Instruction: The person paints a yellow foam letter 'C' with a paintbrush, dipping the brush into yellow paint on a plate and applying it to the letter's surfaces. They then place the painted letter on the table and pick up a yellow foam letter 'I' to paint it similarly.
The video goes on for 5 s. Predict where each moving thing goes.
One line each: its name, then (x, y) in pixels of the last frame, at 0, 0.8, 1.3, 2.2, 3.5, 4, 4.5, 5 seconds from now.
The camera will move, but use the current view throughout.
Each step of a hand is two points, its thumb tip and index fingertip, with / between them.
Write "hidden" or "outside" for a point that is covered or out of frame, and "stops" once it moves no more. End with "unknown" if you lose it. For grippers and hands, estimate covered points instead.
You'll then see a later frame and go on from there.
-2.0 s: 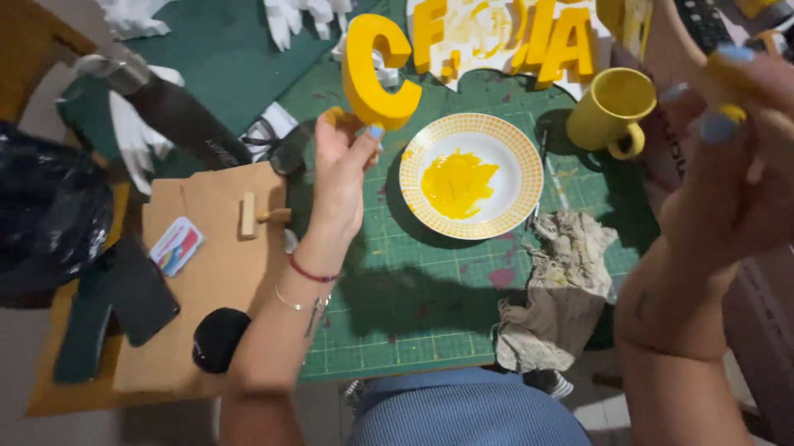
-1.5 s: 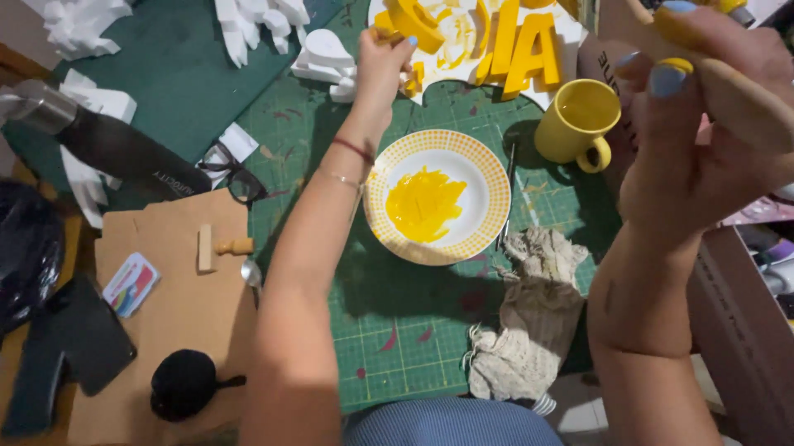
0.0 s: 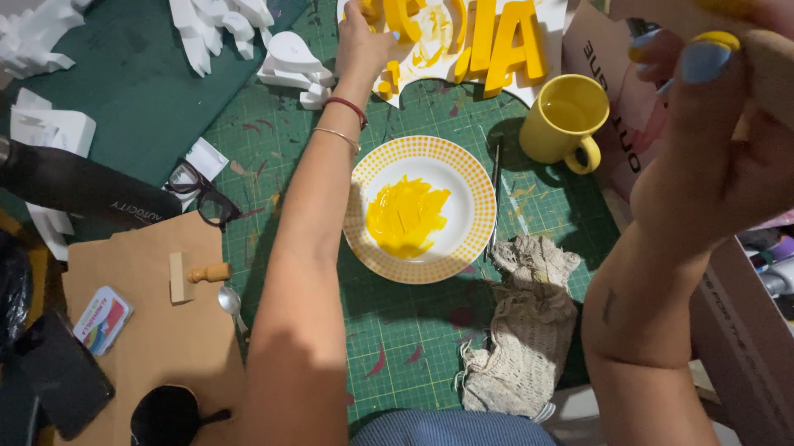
wooden-handled flat paintbrush: (759, 43) (723, 51) (576, 26) (453, 18) hidden (419, 228) (421, 238) (422, 243)
left hand: (389, 34)/(366, 11) (385, 38)/(386, 32) (357, 34)/(361, 25) (392, 7)/outside unknown
right hand: (717, 57)/(699, 39) (684, 51)/(642, 51) (562, 21)/(553, 61) (454, 18)/(447, 26) (446, 79)/(451, 75) (439, 243)/(425, 238) (441, 261)/(427, 251) (438, 265)/(419, 257)

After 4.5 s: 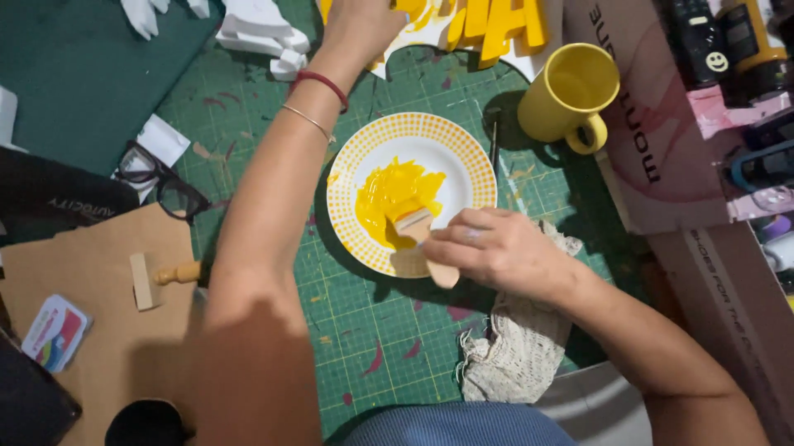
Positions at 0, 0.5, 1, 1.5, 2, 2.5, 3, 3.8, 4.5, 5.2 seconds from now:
yellow foam letter I: (476, 16) (476, 16) (476, 16) (476, 16) (476, 16) (476, 16) (476, 16) (476, 16) outside outside
yellow foam letter A: (514, 25) (514, 25) (514, 25) (514, 25) (514, 25) (514, 25) outside outside outside outside
left hand: (393, 16)/(393, 4) (454, 27)/outside outside outside (502, 52)/(464, 27) (494, 58)/(468, 62) (505, 55)/(466, 61) (491, 54)/(472, 41) (492, 15)/outside (493, 7)/outside
right hand: (444, 262)/(427, 249) (439, 264)/(418, 257) stops

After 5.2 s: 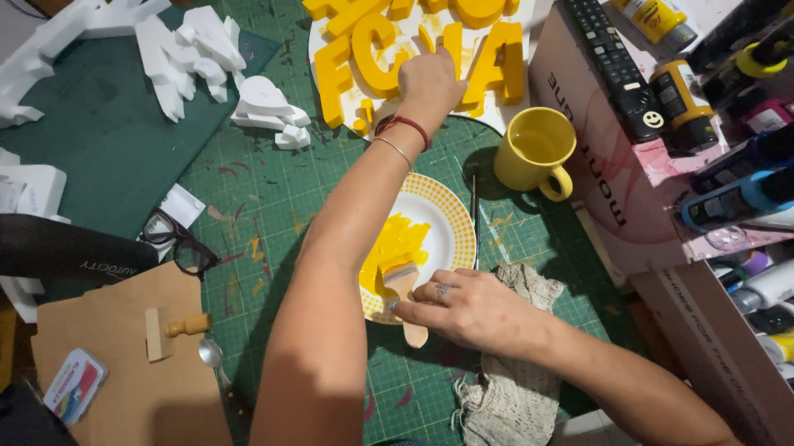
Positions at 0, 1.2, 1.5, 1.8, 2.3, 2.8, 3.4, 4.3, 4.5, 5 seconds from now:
wooden-handled flat paintbrush: (403, 289) (404, 286) (404, 285) (405, 284) (403, 284) (421, 291) (434, 231) (400, 229) (399, 229) (491, 198)
yellow foam letter I: (453, 50) (453, 58) (453, 50) (453, 49) (461, 42) (380, 72) (283, 301) (392, 302) (393, 300) (313, 262)
left hand: (469, 78)/(437, 56) (457, 60)/(443, 46) (469, 73)/(439, 62) (467, 68)/(438, 76) (461, 65)/(443, 67) (378, 104)/(346, 100) (312, 320)/(289, 291) (352, 349)/(371, 310) (362, 348)/(382, 314) (311, 315)/(311, 278)
right hand: (420, 312)/(398, 305) (419, 311)/(400, 304) (418, 312)/(398, 303) (420, 311)/(400, 303) (421, 310)/(399, 304) (438, 306)/(415, 291) (445, 237)/(452, 224) (426, 269)/(431, 234) (427, 268)/(428, 227) (529, 220)/(531, 198)

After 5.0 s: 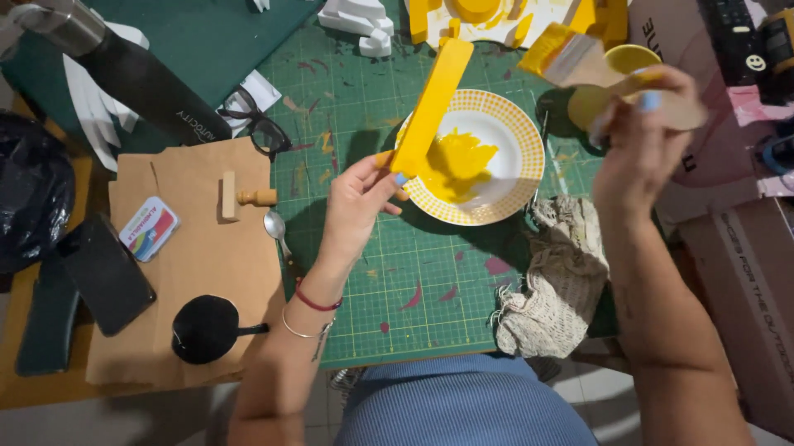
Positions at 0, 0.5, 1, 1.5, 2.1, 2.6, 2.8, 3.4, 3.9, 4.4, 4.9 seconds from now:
wooden-handled flat paintbrush: (605, 77) (516, 152) (542, 133) (545, 138) (592, 108) (526, 188) (499, 169) (508, 174) (479, 160) (485, 167) (506, 134)
yellow foam letter I: (432, 109) (466, 133) (464, 142) (466, 144) (450, 132) (448, 128) (449, 125) (445, 123) (413, 102) (418, 107) (441, 121)
left hand: (399, 177)/(400, 150) (424, 197)/(423, 171) (427, 199)/(425, 172) (427, 203)/(421, 173) (409, 190)/(408, 163) (409, 188)/(401, 159) (410, 189)/(402, 159) (404, 182)/(394, 154) (382, 168)/(371, 145) (389, 172)/(377, 148) (409, 183)/(399, 156)
right hand: (642, 95)/(641, 83) (575, 134)/(540, 133) (598, 119)/(565, 116) (599, 128)/(570, 122) (631, 120)/(608, 123) (529, 180)/(515, 166) (511, 182)/(494, 170) (528, 192)/(506, 178) (486, 170)/(479, 156) (496, 175)/(486, 168) (512, 159)/(498, 147)

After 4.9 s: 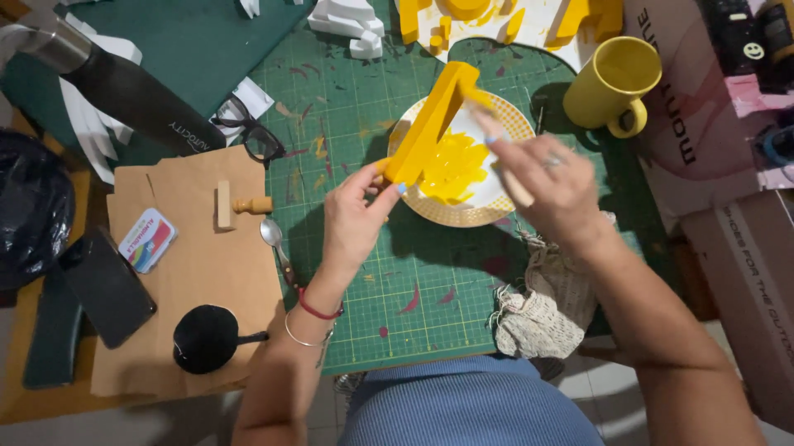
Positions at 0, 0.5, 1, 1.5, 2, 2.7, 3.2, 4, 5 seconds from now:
wooden-handled flat paintbrush: (496, 136) (488, 150) (474, 165) (505, 129) (505, 130) (443, 204) (460, 199) (454, 206) (551, 134)
yellow foam letter I: (432, 124) (432, 124) (429, 120) (433, 123) (433, 126) (425, 124) (428, 121) (438, 129) (415, 129)
left hand: (402, 188)/(391, 161) (402, 188)/(392, 159) (397, 187)/(385, 157) (401, 186)/(391, 163) (395, 184)/(387, 163) (393, 182)/(382, 159) (389, 178)/(373, 155) (398, 182)/(381, 159) (363, 169)/(358, 143)
right hand: (503, 161)/(488, 150) (502, 166)/(489, 159) (493, 183)/(480, 176) (515, 156)/(502, 147) (515, 163)/(504, 151) (453, 224)/(441, 215) (471, 231)/(462, 216) (466, 246)/(453, 223) (585, 163)/(566, 144)

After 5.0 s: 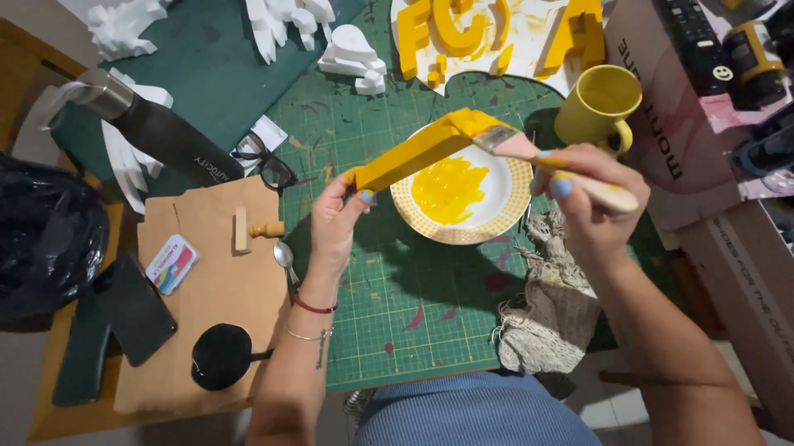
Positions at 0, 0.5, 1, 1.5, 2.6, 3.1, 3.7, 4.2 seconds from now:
wooden-handled flat paintbrush: (531, 152) (555, 169) (538, 177) (528, 142) (439, 210) (525, 158) (552, 146) (561, 140)
yellow foam letter I: (414, 154) (402, 152) (375, 121) (405, 147) (397, 169) (424, 182) (432, 186) (436, 192)
left hand: (367, 192)/(362, 168) (359, 188)/(353, 163) (349, 183)/(349, 168) (378, 215)/(391, 223) (385, 240)/(406, 243) (398, 245)/(418, 253) stops
right hand: (563, 177)/(546, 161) (590, 194)/(569, 175) (568, 193)/(555, 180) (572, 159)/(556, 134) (453, 235)/(441, 228) (566, 181)/(551, 171) (596, 145)/(579, 142) (597, 134)/(586, 130)

